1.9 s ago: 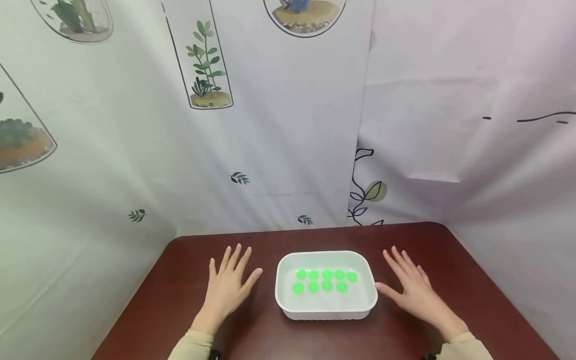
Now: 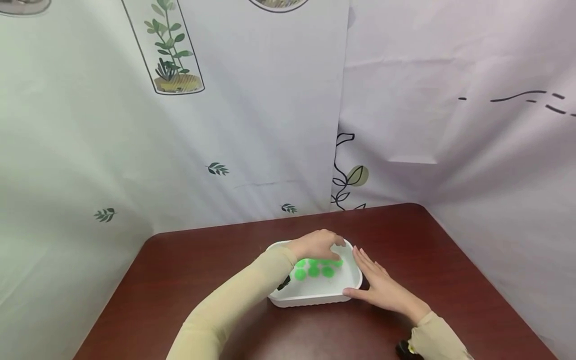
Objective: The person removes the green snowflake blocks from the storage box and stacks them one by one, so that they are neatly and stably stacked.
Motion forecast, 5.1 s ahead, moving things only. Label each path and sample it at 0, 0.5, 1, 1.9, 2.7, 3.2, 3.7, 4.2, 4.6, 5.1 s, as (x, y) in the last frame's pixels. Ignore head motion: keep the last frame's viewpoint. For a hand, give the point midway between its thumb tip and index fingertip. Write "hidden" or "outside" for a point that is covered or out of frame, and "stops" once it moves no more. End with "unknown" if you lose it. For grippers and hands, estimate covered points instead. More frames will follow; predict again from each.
green snowflake block: (337, 262) (337, 262) (340, 262) (342, 270) (318, 246) (267, 230) (231, 235) (230, 257) (231, 271) (231, 278)
left hand: (340, 256) (340, 265) (338, 267) (339, 275) (314, 246) (263, 228) (224, 234) (222, 257) (223, 271) (221, 276)

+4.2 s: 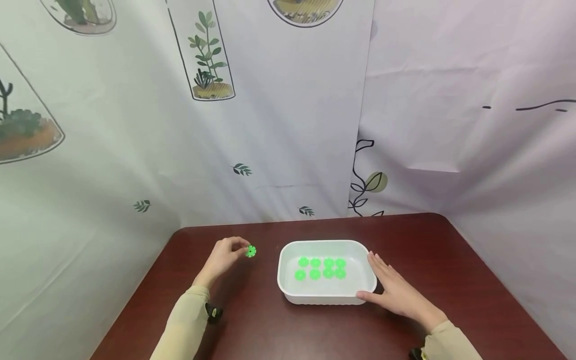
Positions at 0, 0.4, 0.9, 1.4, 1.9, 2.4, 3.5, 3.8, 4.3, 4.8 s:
green snowflake block: (250, 251) (250, 265) (250, 272) stops
left hand: (243, 251) (243, 265) (241, 270) (241, 269) (264, 243) (308, 233) (342, 270) (338, 274) stops

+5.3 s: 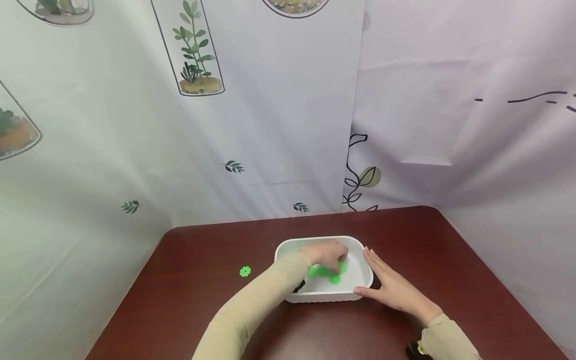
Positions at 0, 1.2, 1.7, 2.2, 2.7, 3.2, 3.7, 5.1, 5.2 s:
green snowflake block: (342, 267) (334, 246) (308, 235) (250, 240) (243, 264) (244, 265) (244, 265) (255, 255) (255, 255)
left hand: (338, 272) (333, 244) (305, 232) (246, 240) (235, 260) (236, 264) (236, 264) (249, 262) (249, 262)

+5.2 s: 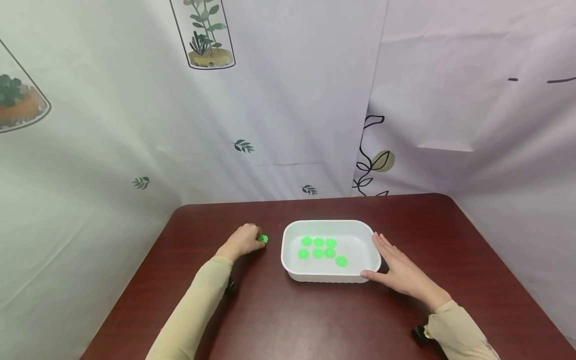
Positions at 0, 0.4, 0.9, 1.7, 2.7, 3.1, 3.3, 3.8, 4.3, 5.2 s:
green snowflake block: (341, 261) (341, 261) (341, 261) (341, 261) (341, 261) (341, 261) (341, 261) (346, 265) (344, 261) (342, 235)
left hand: (257, 245) (258, 243) (272, 225) (343, 226) (353, 265) (350, 267) (346, 267) (347, 268) (350, 266) (344, 238)

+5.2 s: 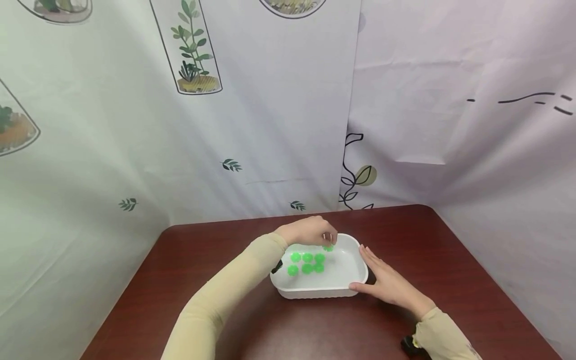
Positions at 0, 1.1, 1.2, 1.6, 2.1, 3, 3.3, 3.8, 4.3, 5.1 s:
green snowflake block: (328, 246) (276, 218) (269, 218) (252, 221) (250, 240) (253, 253) stops
left hand: (330, 248) (274, 216) (267, 216) (248, 219) (244, 238) (248, 250) (246, 251) (246, 256) stops

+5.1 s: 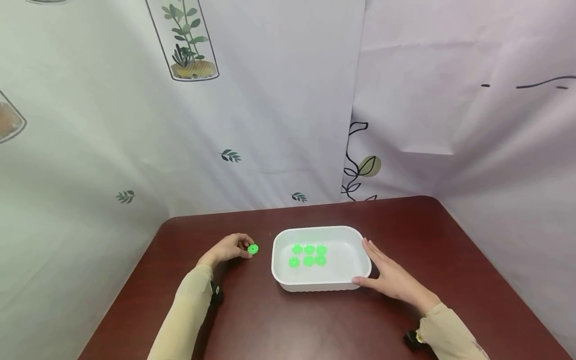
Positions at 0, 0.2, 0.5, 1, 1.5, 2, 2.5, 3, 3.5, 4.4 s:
left hand: (247, 253) (247, 254) (247, 253) (246, 242) (278, 216) (312, 221) (329, 240) (332, 247) (330, 254) (322, 260)

